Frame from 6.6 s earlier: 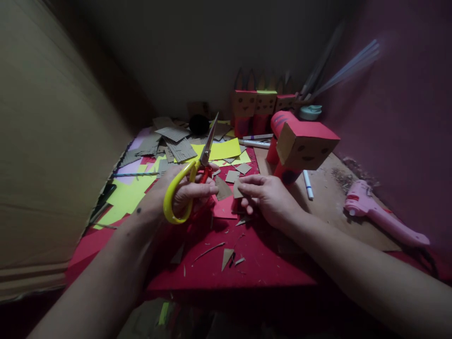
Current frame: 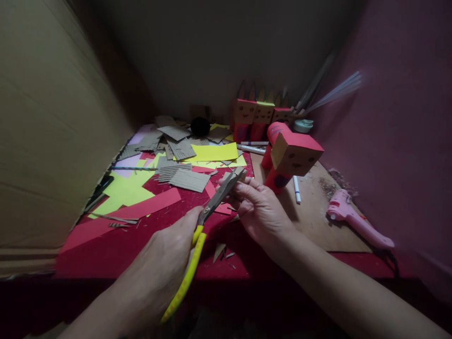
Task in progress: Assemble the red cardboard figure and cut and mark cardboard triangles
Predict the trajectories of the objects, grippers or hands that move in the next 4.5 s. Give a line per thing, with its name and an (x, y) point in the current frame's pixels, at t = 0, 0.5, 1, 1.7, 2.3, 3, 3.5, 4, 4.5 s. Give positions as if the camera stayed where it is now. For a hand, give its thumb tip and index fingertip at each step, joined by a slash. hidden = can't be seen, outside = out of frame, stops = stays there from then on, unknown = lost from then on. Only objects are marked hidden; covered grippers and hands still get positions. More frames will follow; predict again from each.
yellow-handled scissors: (201, 224) (188, 213) (199, 221) (199, 222) (195, 206) (188, 183) (190, 184) (196, 181) (214, 174)
small cardboard triangle: (232, 186) (230, 179) (234, 184) (229, 185) (221, 196) (218, 203) (218, 203) (224, 196) (231, 196)
small cardboard triangle: (226, 197) (226, 197) (226, 197) (226, 197) (226, 197) (226, 197) (226, 197) (226, 197) (212, 199)
left hand: (210, 236)/(209, 232) (195, 224)/(197, 224) (200, 230)/(206, 229) (200, 236)/(203, 233) unknown
right hand: (231, 182)/(232, 180) (230, 181)/(235, 184) (229, 184)/(232, 180) (228, 183)/(234, 182) (214, 204)/(216, 204) (217, 201)/(221, 211) (218, 204)/(223, 214) (227, 195)/(224, 190) (228, 200)/(230, 193)

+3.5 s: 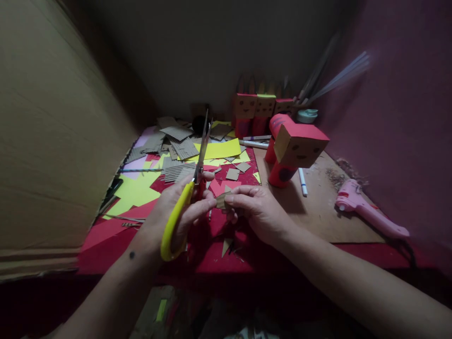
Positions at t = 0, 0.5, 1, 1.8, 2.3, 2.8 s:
yellow-handled scissors: (194, 182) (199, 179) (217, 171) (197, 169) (185, 168) (189, 173)
small cardboard triangle: (222, 200) (229, 192) (236, 192) (232, 194) hidden hidden
small cardboard triangle: hidden (206, 202) (217, 195) (219, 200) stops
left hand: (221, 197)/(213, 182) (211, 198)/(218, 186) (224, 189)/(232, 180) unknown
right hand: (222, 201)/(227, 210) (232, 191)/(228, 186) (233, 196)/(235, 189) (245, 193)/(236, 186) (220, 205)/(226, 202) (224, 206)/(227, 201)

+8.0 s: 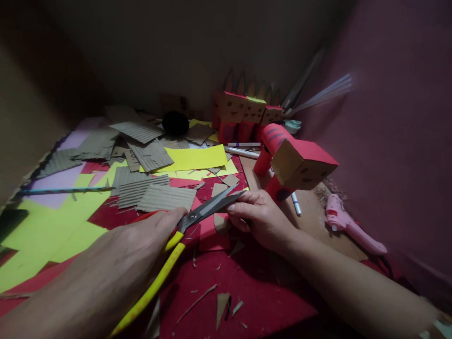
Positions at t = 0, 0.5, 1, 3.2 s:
small cardboard triangle: (220, 221) (220, 221) (220, 221) (230, 203)
small cardboard triangle: (237, 197) (236, 197) (221, 203) (212, 234)
right hand: (224, 210)/(223, 216) (223, 209)/(219, 212) (218, 209)/(219, 213) (223, 217)/(232, 212)

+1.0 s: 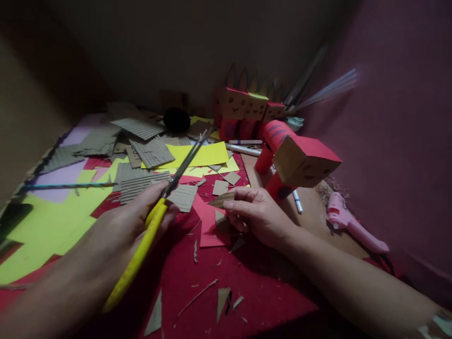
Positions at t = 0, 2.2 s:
small cardboard triangle: (221, 220) (231, 199)
small cardboard triangle: (222, 200) (213, 230)
right hand: (219, 205)/(220, 210) (224, 213)/(233, 208)

